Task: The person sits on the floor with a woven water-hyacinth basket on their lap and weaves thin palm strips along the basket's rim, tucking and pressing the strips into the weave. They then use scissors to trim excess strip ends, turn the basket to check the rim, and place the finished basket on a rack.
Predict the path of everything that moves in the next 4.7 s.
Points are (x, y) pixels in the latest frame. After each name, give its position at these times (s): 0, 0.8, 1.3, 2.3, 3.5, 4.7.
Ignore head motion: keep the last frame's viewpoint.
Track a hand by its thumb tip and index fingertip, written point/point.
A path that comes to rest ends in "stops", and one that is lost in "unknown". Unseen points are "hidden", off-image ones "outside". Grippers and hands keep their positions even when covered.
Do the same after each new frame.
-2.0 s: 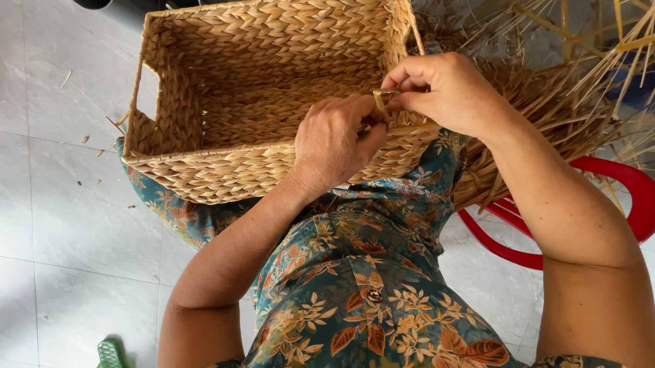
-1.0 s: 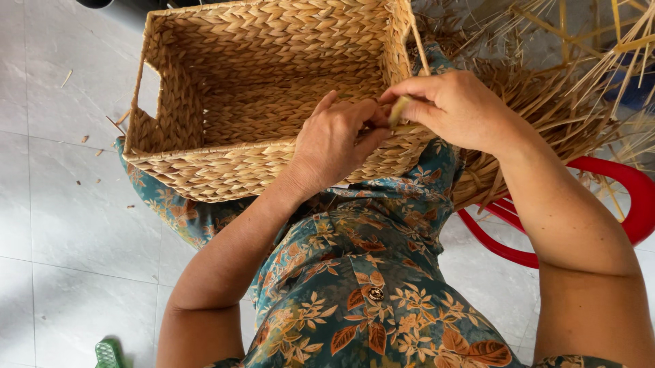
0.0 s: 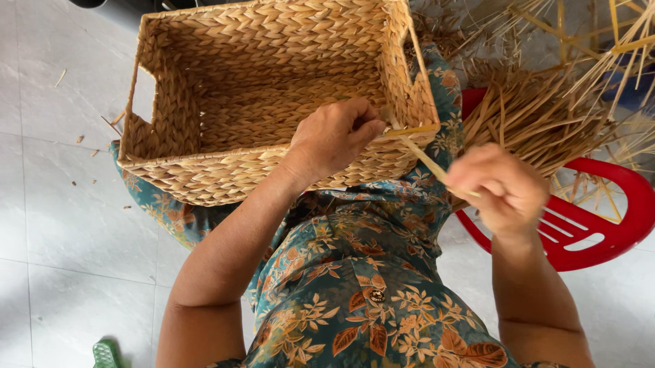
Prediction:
woven water-hyacinth basket: (276, 99) (273, 101) (273, 94) (270, 91) (267, 85) (268, 85)
thin palm strip: (437, 171) (417, 206) (415, 165) (408, 75) (392, 104) (435, 80)
left hand: (381, 126)/(368, 127) (374, 145)/(376, 132) (387, 145)/(382, 131) (377, 132)/(367, 130) (380, 125)/(372, 115) (387, 136)/(376, 127)
right hand: (456, 182)/(457, 181) (412, 221)/(410, 211) (412, 136)/(410, 129) (425, 52)/(414, 46) (402, 110)/(415, 107) (482, 81)/(508, 61)

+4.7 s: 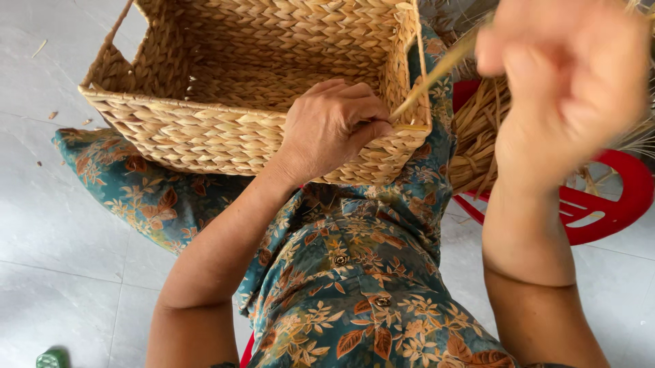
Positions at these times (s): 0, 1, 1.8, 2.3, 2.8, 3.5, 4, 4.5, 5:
thin palm strip: (448, 63) (405, 92) (395, 116) (456, 179) (397, 67) (414, 98) (407, 113) (402, 124) (436, 183)
left hand: (390, 132)/(378, 122) (379, 140)/(373, 123) (387, 126)/(374, 122) (387, 145)/(389, 129) (391, 134)/(383, 130) (392, 149)/(383, 132) (388, 150)/(383, 128) (386, 127)/(377, 128) (384, 140)/(379, 129)
right hand: (497, 64)/(527, 40) (409, 73)/(393, 75) (392, 153)/(395, 145) (518, 190)/(532, 188) (411, 60)/(390, 50) (424, 87)/(407, 81) (416, 108)/(394, 95) (408, 154)/(412, 140) (470, 208)/(474, 203)

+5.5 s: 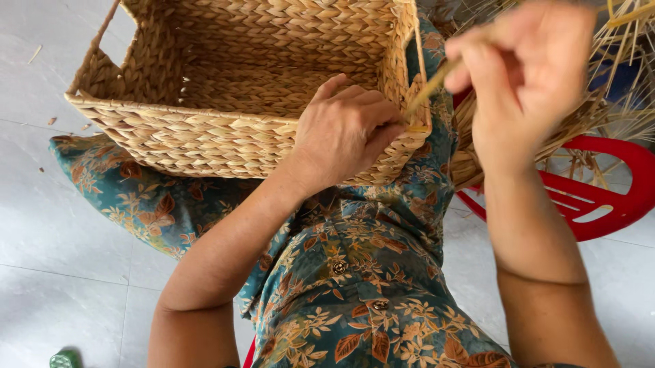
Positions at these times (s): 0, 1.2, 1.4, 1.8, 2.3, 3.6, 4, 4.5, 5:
thin palm strip: (442, 74) (394, 112) (395, 110) (397, 110) (399, 111) (395, 92) (411, 105) (401, 116) (403, 123)
left hand: (398, 131)/(393, 122) (381, 141)/(374, 118) (387, 135)/(374, 122) (390, 131)/(377, 124) (392, 124)/(378, 121) (395, 126)/(379, 126) (397, 144)/(384, 136) (393, 149)/(381, 124) (390, 141)/(382, 131)
right hand: (479, 45)/(493, 48) (403, 106)/(384, 94) (403, 113)/(382, 98) (405, 119)/(379, 94) (388, 149)/(404, 137) (402, 63)/(393, 51) (422, 89)/(411, 83) (406, 105)/(393, 101) (424, 134)/(419, 106)

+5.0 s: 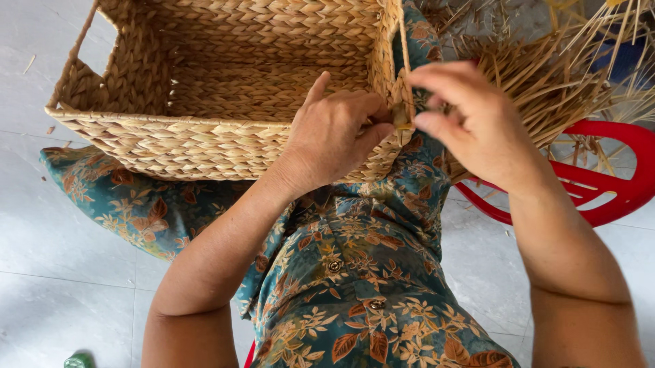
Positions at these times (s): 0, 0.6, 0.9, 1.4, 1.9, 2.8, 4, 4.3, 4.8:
thin palm strip: (399, 112) (426, 145) (401, 159) (399, 81) (402, 104) (401, 118) (422, 135) (404, 92) (402, 104)
left hand: (387, 131)/(377, 122) (384, 122)/(375, 115) (383, 134)/(385, 121) (394, 124)/(382, 118) (389, 143)/(380, 122) (388, 136)/(380, 113) (389, 135)/(392, 120) (399, 128)/(390, 119) (384, 132)/(382, 116)
right hand: (421, 123)/(415, 94) (458, 158)/(466, 152) (427, 173)/(435, 171) (405, 66)/(399, 61) (412, 94)/(400, 86) (405, 114)/(395, 100) (457, 128)/(467, 129) (418, 64)/(426, 53) (411, 90)/(399, 81)

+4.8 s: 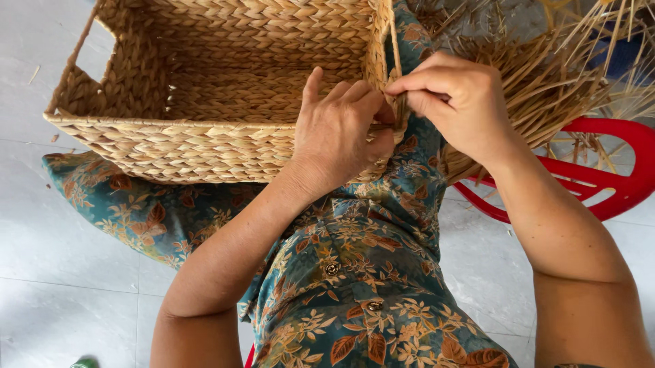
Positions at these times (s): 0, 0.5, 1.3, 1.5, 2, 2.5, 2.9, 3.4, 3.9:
thin palm strip: (399, 106) (401, 119) (397, 117) (399, 123) (402, 138) (403, 130) (395, 135) (390, 136) (396, 133)
left hand: (382, 134)/(379, 118) (388, 137)/(376, 120) (401, 129)/(380, 117) (398, 118)/(380, 118) (386, 130)/(385, 119) (376, 122)/(384, 115) (370, 128)/(379, 126) (375, 121)/(367, 123) (375, 119)/(370, 115)
right hand: (408, 93)/(396, 84) (402, 115)/(391, 108) (411, 120)/(399, 111) (413, 129)/(416, 109) (427, 150)/(435, 146) (420, 119)/(420, 111) (403, 124)/(405, 118) (390, 146)/(391, 127) (402, 140)/(400, 122)

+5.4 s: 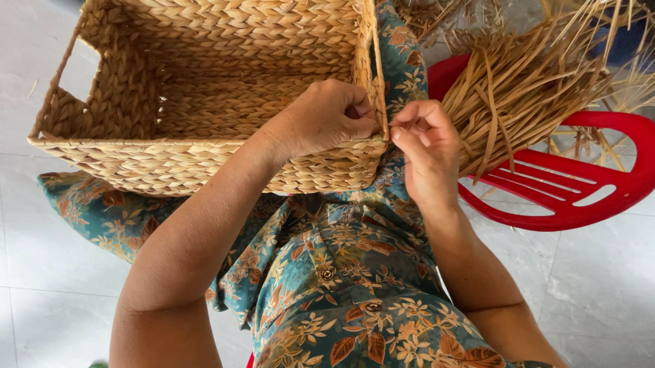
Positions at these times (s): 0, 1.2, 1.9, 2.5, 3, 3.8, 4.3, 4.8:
thin palm strip: (392, 127) (386, 139) (386, 136) (388, 134) (390, 133) (396, 139) stops
left hand: (372, 127)/(365, 124) (373, 128)/(372, 123) (374, 128)/(369, 122) (376, 128)/(371, 122) (371, 119)/(369, 117) (378, 133)/(380, 127) (381, 131)/(383, 125) (385, 134)/(385, 129)
right hand: (396, 132)/(406, 118) (394, 144)/(393, 135) (390, 145)/(388, 128) (393, 133)/(394, 122) (394, 133)/(393, 125) (407, 137)/(401, 132) (414, 140)/(416, 132) (406, 135)/(404, 127)

